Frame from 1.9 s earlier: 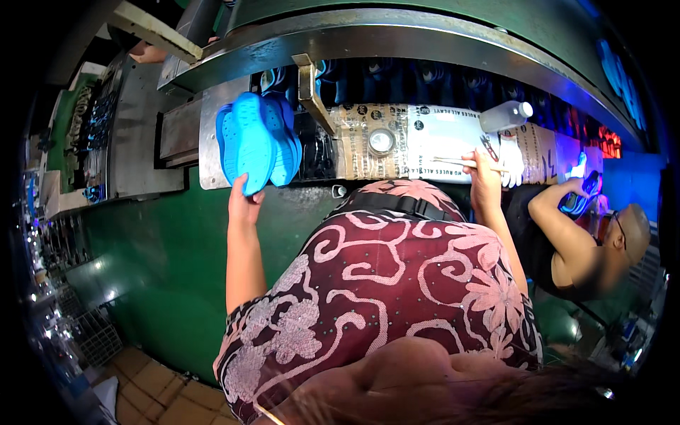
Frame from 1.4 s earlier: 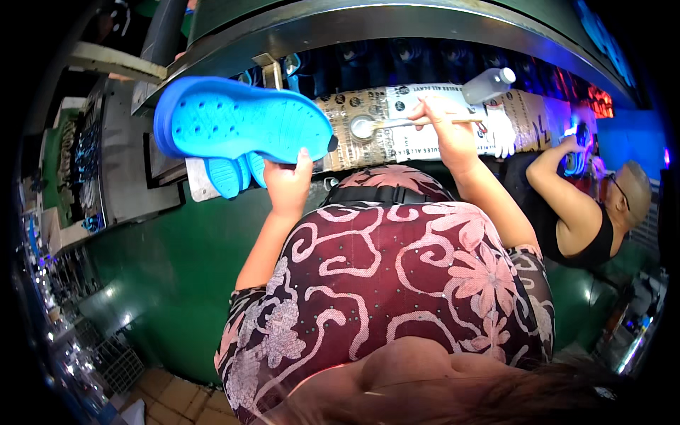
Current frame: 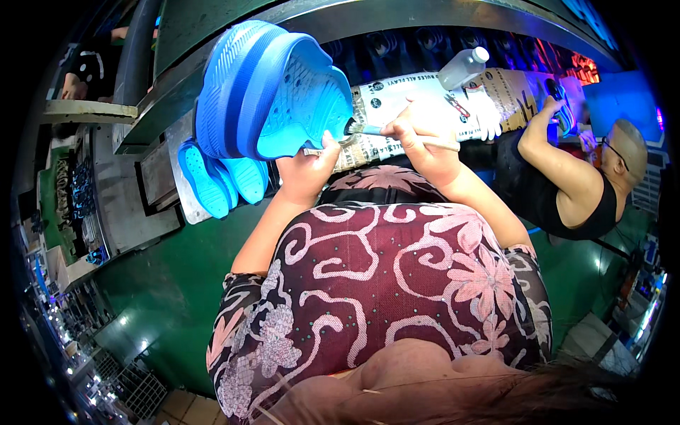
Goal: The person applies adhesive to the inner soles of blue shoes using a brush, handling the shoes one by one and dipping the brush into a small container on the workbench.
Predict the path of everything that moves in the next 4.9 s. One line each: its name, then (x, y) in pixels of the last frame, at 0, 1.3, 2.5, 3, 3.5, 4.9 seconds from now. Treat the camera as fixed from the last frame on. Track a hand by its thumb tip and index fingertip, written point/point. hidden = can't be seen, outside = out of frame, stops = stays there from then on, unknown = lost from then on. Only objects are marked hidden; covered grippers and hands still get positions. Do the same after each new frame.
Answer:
small wooden-handled brush: (402, 134) (496, 167) (413, 119) (409, 121) (376, 110) (345, 142)
stack of blue shoe soles: (278, 96) (493, 22) hidden hidden hidden hidden
stack of blue shoe soles: (205, 178) (205, 178) (192, 182) (199, 180) (164, 198) (220, 93)
left hand: (331, 133)/(322, 121) (461, 38)/(473, 35) (205, 204)/(196, 211) (206, 203)/(204, 204) (211, 200)/(205, 193) (281, 145)/(274, 130)
right hand: (392, 130)/(395, 136) (511, 156)/(489, 160) (427, 102)/(411, 114) (424, 99)/(410, 111) (381, 89)/(371, 98) (330, 134)/(333, 141)

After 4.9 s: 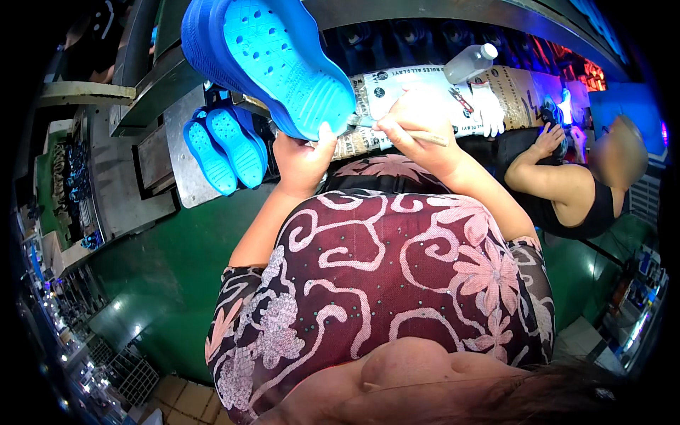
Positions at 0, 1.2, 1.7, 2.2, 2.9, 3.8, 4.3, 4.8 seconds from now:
small wooden-handled brush: (399, 130) (419, 130) (485, 145) (493, 162) (447, 127) (341, 116) (355, 111) (377, 132)
stack of blue shoe soles: (274, 66) (262, 77) (319, 12) outside hidden hidden hidden hidden
stack of blue shoe soles: (238, 147) (238, 147) (238, 147) (238, 147) (212, 143) (219, 161) (183, 188) (228, 81)
left hand: (327, 127)/(319, 111) (325, 124)/(306, 106) (337, 106)/(323, 73) outside (239, 160)/(224, 152) (211, 186)/(215, 181) (241, 195)/(238, 189) (293, 135)/(279, 119)
right hand: (388, 121)/(386, 128) (407, 116)/(402, 125) (477, 129)/(465, 134) (506, 152)/(487, 154) (456, 112)/(441, 120) (328, 117)/(332, 115) (355, 100)/(350, 108) (365, 121)/(363, 129)

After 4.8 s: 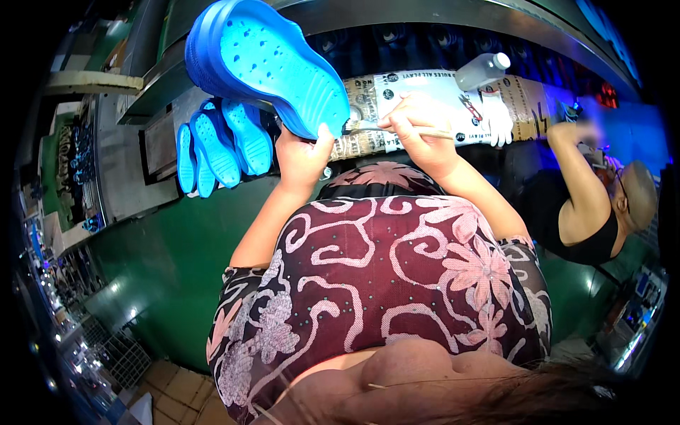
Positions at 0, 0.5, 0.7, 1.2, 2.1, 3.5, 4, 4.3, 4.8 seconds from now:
small wooden-handled brush: (402, 129) (412, 133) (411, 134) (412, 145) (449, 139) (446, 137) (446, 139) (433, 132) (415, 128)
stack of blue shoe soles: (274, 70) (301, 69) (300, 76) (299, 91) (296, 90) hidden hidden hidden hidden
stack of blue shoe soles: (217, 149) (217, 149) (217, 149) (217, 149) (217, 149) (210, 154) (217, 150) (209, 155) (238, 128)
left hand: (325, 126)/(313, 111) (341, 128)/(331, 112) (341, 133)/(332, 118) (345, 139)/(341, 127) (342, 131)/(334, 107) (207, 176)/(194, 181) (217, 169)/(221, 175) (205, 182)/(212, 181) (287, 158)/(264, 144)
right hand: (393, 118)/(390, 125) (404, 122)/(401, 131) (403, 123)/(402, 131) (399, 140)/(403, 143) (444, 124)/(433, 131) (452, 122)/(436, 130) (449, 124)/(435, 132) (439, 121)/(427, 129) (412, 113)/(401, 125)

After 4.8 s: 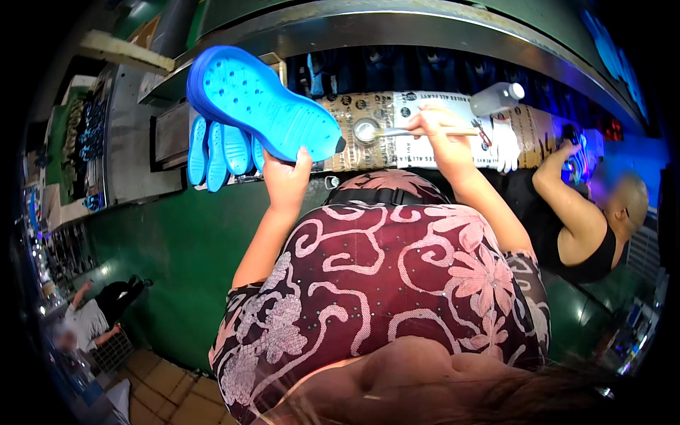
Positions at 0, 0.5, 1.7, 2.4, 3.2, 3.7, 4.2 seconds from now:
small wooden-handled brush: (425, 132) (414, 135) (420, 143) (454, 145) (491, 182) (444, 138) (431, 143)
stack of blue shoe soles: (263, 106) (311, 69) (322, 79) (327, 51) hidden hidden hidden
stack of blue shoe soles: (260, 155) (260, 155) (260, 155) (260, 155) (260, 155) (259, 134) (258, 139)
left hand: (303, 148)/(283, 132) (341, 131)/(324, 107) (349, 134)/(338, 114) (349, 123)/(336, 94) (459, 13)/(462, 10) (271, 151)/(263, 140) (266, 155)/(263, 153)
right hand: (423, 117)/(412, 128) (404, 124)/(407, 133) (412, 131)/(408, 142) (453, 133)/(445, 141) (500, 171)/(485, 174) (444, 122)/(432, 132) (437, 129)/(428, 140)

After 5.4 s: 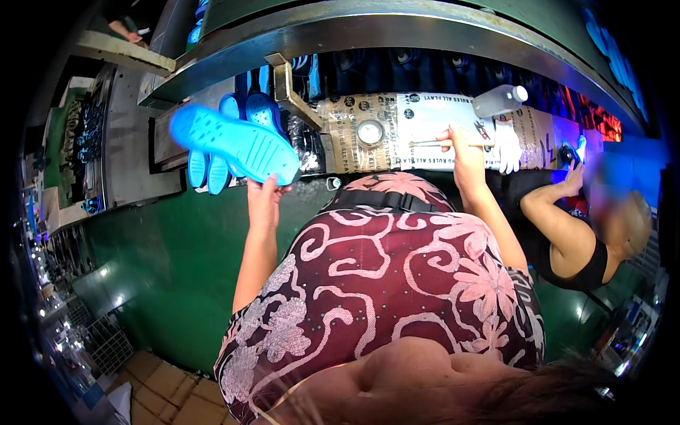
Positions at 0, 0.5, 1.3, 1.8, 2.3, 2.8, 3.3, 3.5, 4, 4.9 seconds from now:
small wooden-handled brush: (452, 143) (439, 146) (448, 151) (440, 157) (437, 159) (452, 156) (449, 158) (441, 162) (497, 169) (489, 176)
stack of blue shoe soles: (235, 143) (325, 76) (360, 79) (356, 92) (346, 100) (337, 85) (345, 82) (339, 95) (390, 34) hidden
left hand: (272, 173)/(265, 160) (357, 139)/(350, 126) (376, 141)/(373, 128) (380, 143)/(379, 130) (377, 141)/(374, 127) (373, 140)/(369, 127) (376, 141)/(373, 127) (381, 142)/(377, 125) (385, 124)/(381, 98) (371, 87)/(377, 86)
right hand: (454, 127)/(441, 137) (430, 134)/(425, 144) (432, 140)/(432, 146) (423, 148)/(427, 152) (423, 147)/(422, 153) (437, 146)/(435, 152) (436, 146)/(435, 150) (427, 153)/(429, 157) (493, 151)/(479, 156) (494, 163)/(478, 165)

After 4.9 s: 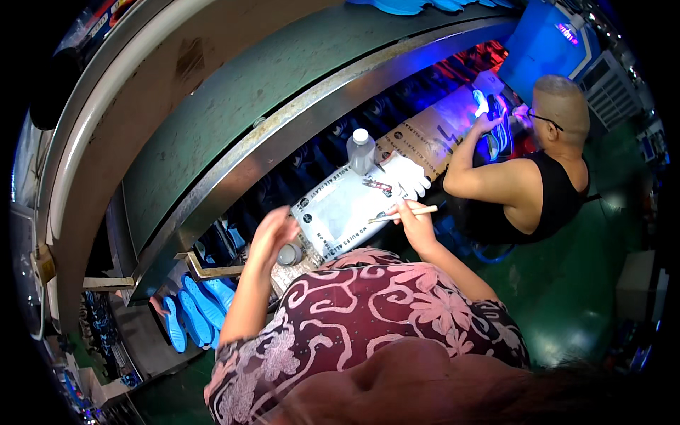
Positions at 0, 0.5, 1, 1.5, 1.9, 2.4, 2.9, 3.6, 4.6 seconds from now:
small wooden-handled brush: (404, 214) (367, 222) (368, 220) (332, 224) (319, 235) (318, 237) (319, 234) (355, 232) (360, 235)
stack of blue shoe soles: (221, 293) (221, 293) (221, 293) (221, 293) (221, 293) (235, 293) (227, 294) (214, 285) (258, 255)
left hand: (280, 218)/(286, 213) (227, 325)/(222, 331) (243, 314)/(231, 319) (227, 326)/(220, 332) (239, 320)/(232, 324) (256, 314)/(253, 319) (241, 310)/(244, 311) (278, 283)/(267, 278) (307, 264)/(294, 256)
right hand: (398, 202)/(390, 213) (358, 210)/(355, 224) (360, 209)/(359, 221) (325, 223)/(326, 226) (311, 240)/(314, 237) (311, 241)/(313, 238) (313, 238)/(313, 237) (348, 225)/(342, 234) (349, 232)/(351, 236)

